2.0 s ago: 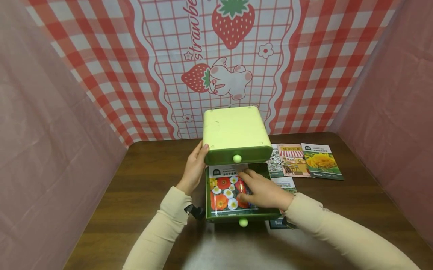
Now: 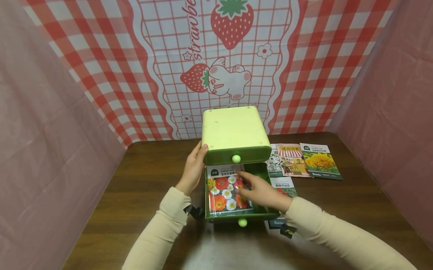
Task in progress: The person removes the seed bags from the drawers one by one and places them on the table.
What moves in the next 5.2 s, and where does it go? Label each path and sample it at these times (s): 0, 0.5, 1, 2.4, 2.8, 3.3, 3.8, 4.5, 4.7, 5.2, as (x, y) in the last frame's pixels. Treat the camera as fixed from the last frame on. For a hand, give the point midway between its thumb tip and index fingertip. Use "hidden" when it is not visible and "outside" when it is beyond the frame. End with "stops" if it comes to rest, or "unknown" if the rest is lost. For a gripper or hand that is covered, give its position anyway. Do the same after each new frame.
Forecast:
red and white poppy seed packet: (227, 191) (228, 191) (228, 191) (248, 193) (265, 195) (292, 191) (303, 186) (308, 191) stops
right hand: (241, 179) (246, 176) (242, 190) (264, 189) (277, 191) (303, 187) (315, 183) (321, 190) (321, 190) (323, 193)

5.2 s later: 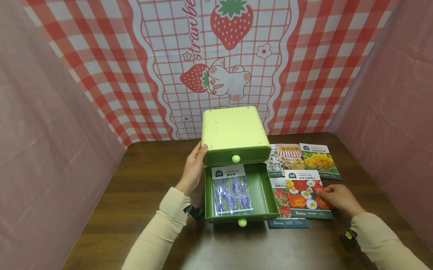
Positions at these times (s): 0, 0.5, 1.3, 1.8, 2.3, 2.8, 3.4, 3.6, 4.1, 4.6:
right hand: (323, 193) (324, 199) (325, 201) (325, 198) (314, 175) (278, 172) (248, 182) (245, 185) (243, 189) (241, 188)

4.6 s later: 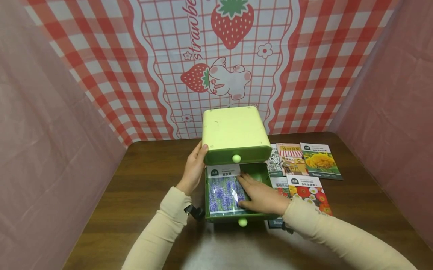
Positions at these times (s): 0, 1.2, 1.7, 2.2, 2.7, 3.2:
purple lavender seed packet: (227, 191) (227, 190) (227, 191) (228, 191) (234, 189) (250, 193)
right hand: (241, 188) (246, 178) (244, 190) (245, 190) (251, 185) (269, 191)

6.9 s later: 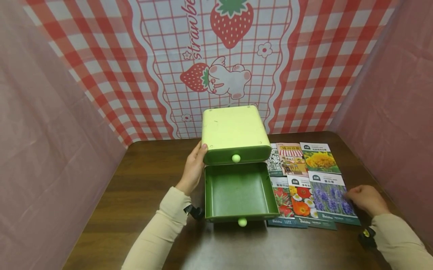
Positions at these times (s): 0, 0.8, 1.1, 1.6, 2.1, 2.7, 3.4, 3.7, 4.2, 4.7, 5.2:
green drawer with round knob: (240, 195) (240, 195) (240, 195) (240, 195) (240, 195) (240, 195) (240, 195) (240, 195) (240, 190) (238, 180) (237, 174)
right hand: (351, 194) (303, 173) (280, 183) (253, 212) (243, 230) (244, 230) (243, 221) (242, 221) (242, 212) (240, 195) (237, 183)

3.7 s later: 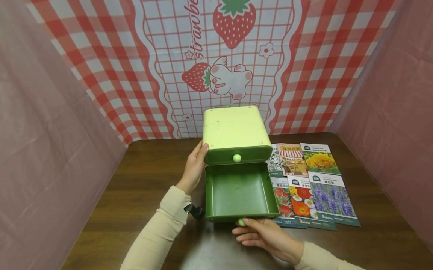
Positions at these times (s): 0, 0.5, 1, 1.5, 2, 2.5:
green drawer with round knob: (241, 195) (240, 190) (239, 180) (237, 174) (237, 170) hidden
right hand: (243, 220) (242, 212) (241, 194) (237, 183) (236, 173) unknown

